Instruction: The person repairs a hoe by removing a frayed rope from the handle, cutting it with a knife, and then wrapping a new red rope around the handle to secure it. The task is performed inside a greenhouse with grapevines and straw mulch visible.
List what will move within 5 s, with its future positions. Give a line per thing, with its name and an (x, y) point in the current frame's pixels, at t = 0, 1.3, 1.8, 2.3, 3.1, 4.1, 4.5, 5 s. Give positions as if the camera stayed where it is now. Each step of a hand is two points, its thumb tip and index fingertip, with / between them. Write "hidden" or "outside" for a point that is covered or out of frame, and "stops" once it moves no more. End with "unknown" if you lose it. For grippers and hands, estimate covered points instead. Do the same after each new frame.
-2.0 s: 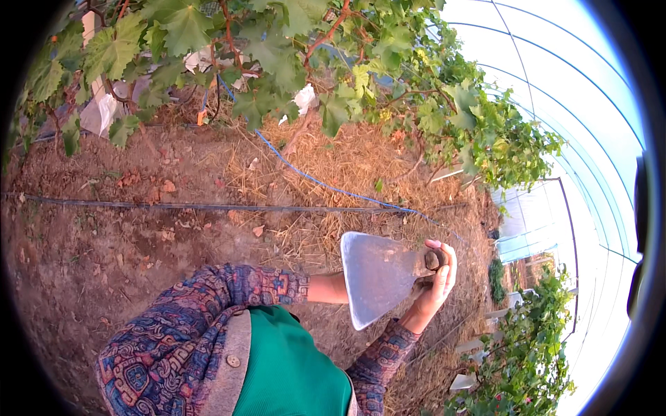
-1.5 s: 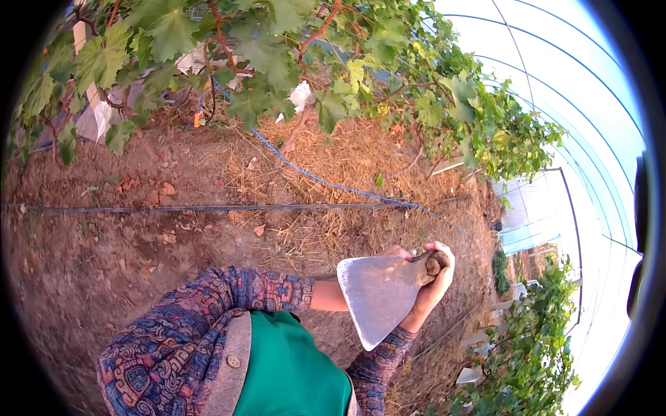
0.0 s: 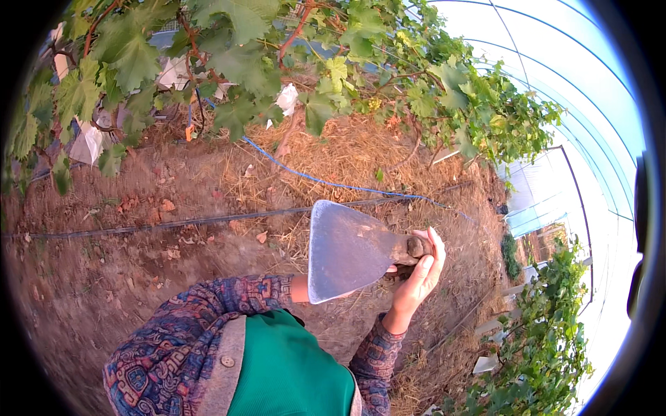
hoe with wooden handle and metal blade: (380, 250) (380, 243) (377, 235) (376, 235) (371, 232) (373, 228) (377, 224) (387, 230)
small dirty crumpled rag: hidden hidden hidden hidden hidden hidden (372, 266) (390, 270)
left hand: (369, 277)/(374, 270) (384, 274)/(388, 260) (361, 263)/(366, 249) (339, 247)/(368, 222) (313, 236)/(352, 215) (326, 234)/(358, 210) (329, 233)/(361, 206) (344, 241)/(365, 209)
right hand: (428, 256)/(426, 232) (403, 262)/(422, 241) (383, 261)/(399, 241) (357, 256)/(367, 237) (353, 257)/(362, 235) (335, 253)/(371, 245) (341, 251)/(396, 244) (356, 257)/(426, 239)

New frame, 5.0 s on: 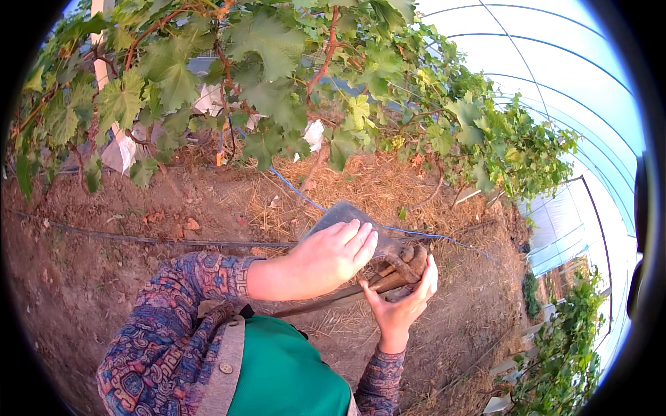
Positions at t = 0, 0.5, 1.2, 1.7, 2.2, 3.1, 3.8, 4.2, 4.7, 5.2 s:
hoe with wooden handle and metal blade: (393, 255) (387, 249) (381, 253) (394, 245) (406, 260) (402, 257) (398, 273) (396, 282) (393, 270) (393, 267)
small dirty crumpled rag: (395, 294) (396, 288) (373, 301) (383, 309) (394, 316) (400, 311) (415, 308) (413, 308) (410, 309) hidden
left hand: (351, 263)/(372, 233) (350, 268)/(364, 231) (347, 265)/(364, 243) (366, 270)/(368, 262) (376, 287)/(382, 278) (391, 301)/(400, 289) (402, 308)/(405, 289) (400, 316)/(407, 296) (398, 315)/(402, 287) (409, 309)/(416, 272)
right hand: (364, 281)/(430, 265) (366, 278)/(428, 259) (369, 294)/(429, 260) (405, 251)/(421, 233) (418, 264)/(429, 258) (424, 269)/(435, 255) (427, 281)/(433, 263) (425, 289)/(431, 268) (426, 283)/(436, 263) (422, 284)/(434, 264)

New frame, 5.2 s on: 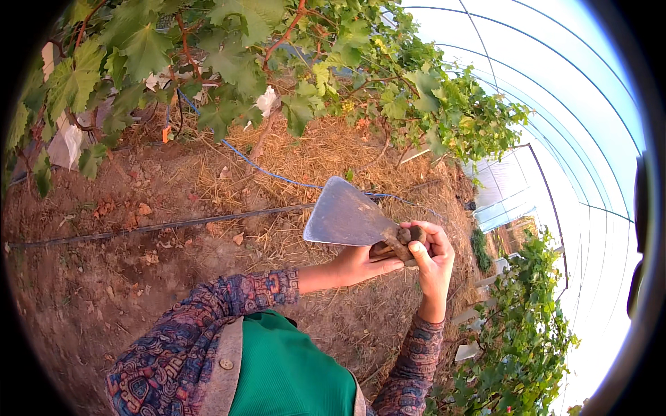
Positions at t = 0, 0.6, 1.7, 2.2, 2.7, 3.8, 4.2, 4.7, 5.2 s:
hoe with wooden handle and metal blade: (377, 229) (369, 231) (370, 243) (364, 245) (364, 245) (383, 256) (387, 263) (394, 260) (399, 236)
small dirty crumpled rag: hidden hidden (406, 276) (396, 288) hidden (413, 283) (408, 287) (410, 287) (409, 275)
left hand: (394, 266)/(396, 233) (393, 253)/(398, 237) (398, 268)/(405, 253) (391, 276)/(404, 254) (398, 286)/(403, 265) (385, 280)/(396, 262) (380, 282)/(393, 265) (385, 286)/(398, 270) (395, 259)/(407, 252)
right hand: (408, 243)/(416, 224) (401, 245)/(409, 229) (403, 259)/(412, 239) (397, 267)/(409, 250) (392, 269)/(416, 262) (419, 253)/(428, 260) (422, 258)/(430, 267) (429, 253)/(432, 264) (429, 233)/(432, 249)

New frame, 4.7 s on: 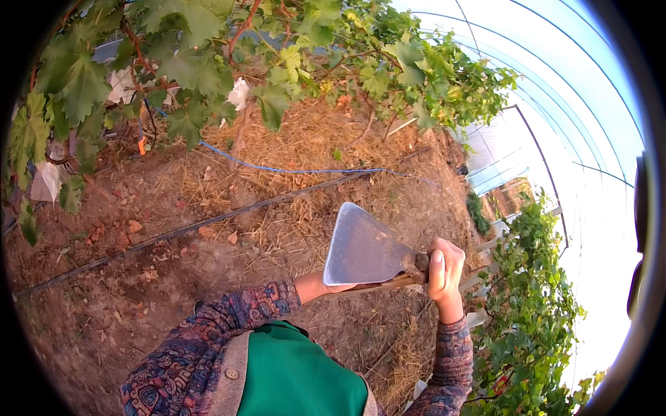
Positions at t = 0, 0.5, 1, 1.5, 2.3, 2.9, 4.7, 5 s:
hoe with wooden handle and metal blade: (393, 259) (397, 232) (388, 233) (384, 232) (362, 212) (372, 223) (383, 243) (372, 237)
small dirty crumpled rag: (414, 288) (411, 273) (417, 275) (406, 278) (371, 271) hidden (399, 284) hidden
left hand: (387, 286)/(399, 266) (394, 258)/(407, 246) (409, 269)/(416, 244) (410, 266)/(416, 247) (376, 218)/(391, 222) (377, 224)/(393, 232) (382, 224)/(393, 236) (369, 210)/(387, 218)
right hand: (431, 251)/(435, 259) (430, 227)/(434, 242) (420, 229)/(428, 241) (414, 234)/(423, 245) (379, 247)/(399, 226) (403, 245)/(416, 223) (428, 262)/(422, 243) (347, 277)/(362, 250)

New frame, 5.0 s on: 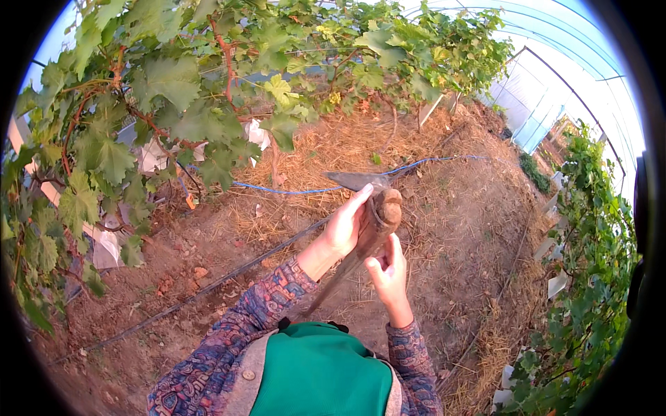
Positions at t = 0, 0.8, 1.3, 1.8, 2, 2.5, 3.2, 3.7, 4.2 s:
hoe with wooden handle and metal blade: (377, 213) (322, 193) (323, 191) (310, 201) (322, 203) (332, 205) (389, 171) (455, 178) (481, 183)
small dirty crumpled rag: hidden hidden hidden hidden (369, 300) (400, 290) (433, 277) (482, 230) (504, 222)
left hand: (363, 188)/(387, 190) (334, 217)/(320, 201) (323, 220)/(318, 205) (315, 232)/(309, 223) (320, 234)/(313, 223) (332, 229)/(326, 220) (391, 209)/(388, 212) (446, 199)/(443, 198) (473, 191)/(468, 191)
right hand: (364, 258)/(382, 231) (311, 245)/(323, 225) (318, 229)/(315, 221) (337, 256)/(332, 253) (347, 278)/(342, 277) (367, 268)/(359, 268) (441, 255)/(435, 254) (493, 234)/(487, 234) (513, 215)/(506, 215)

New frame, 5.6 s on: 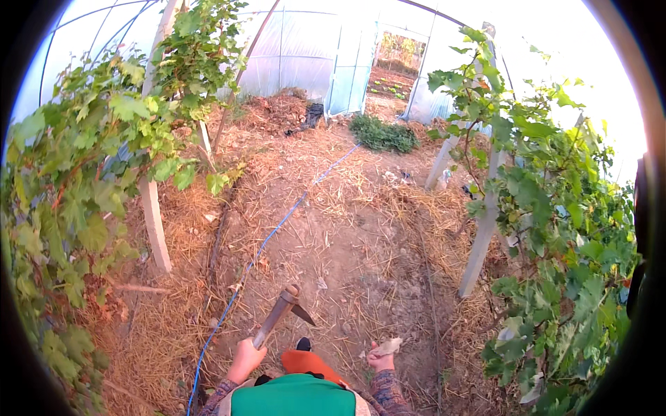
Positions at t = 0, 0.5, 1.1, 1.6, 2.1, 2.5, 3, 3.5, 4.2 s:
hoe with wooden handle and metal blade: (283, 307) (275, 237) (297, 175) (344, 141) (362, 103) (377, 89) (388, 75) (400, 82) (412, 90)
small dirty crumpled rag: (386, 347) (364, 251) (371, 265) (392, 201) (403, 155) (421, 111) (431, 86) (455, 78) hidden
left hand: (265, 347)/(257, 346) (261, 270)/(253, 274) (284, 195)/(279, 198) (334, 155)/(329, 157) (357, 114)/(355, 115) (375, 97)/(374, 98) (391, 86)/(390, 86) (401, 90)/(400, 91) (405, 92)/(404, 93)
right hand: (389, 338)/(378, 338) (361, 253)/(353, 253) (381, 259)/(380, 262) (396, 200)/(395, 202) (410, 148)/(411, 148) (426, 105)/(426, 105) (433, 84)/(433, 84) (451, 77)/(455, 79) (445, 83)/(455, 88)

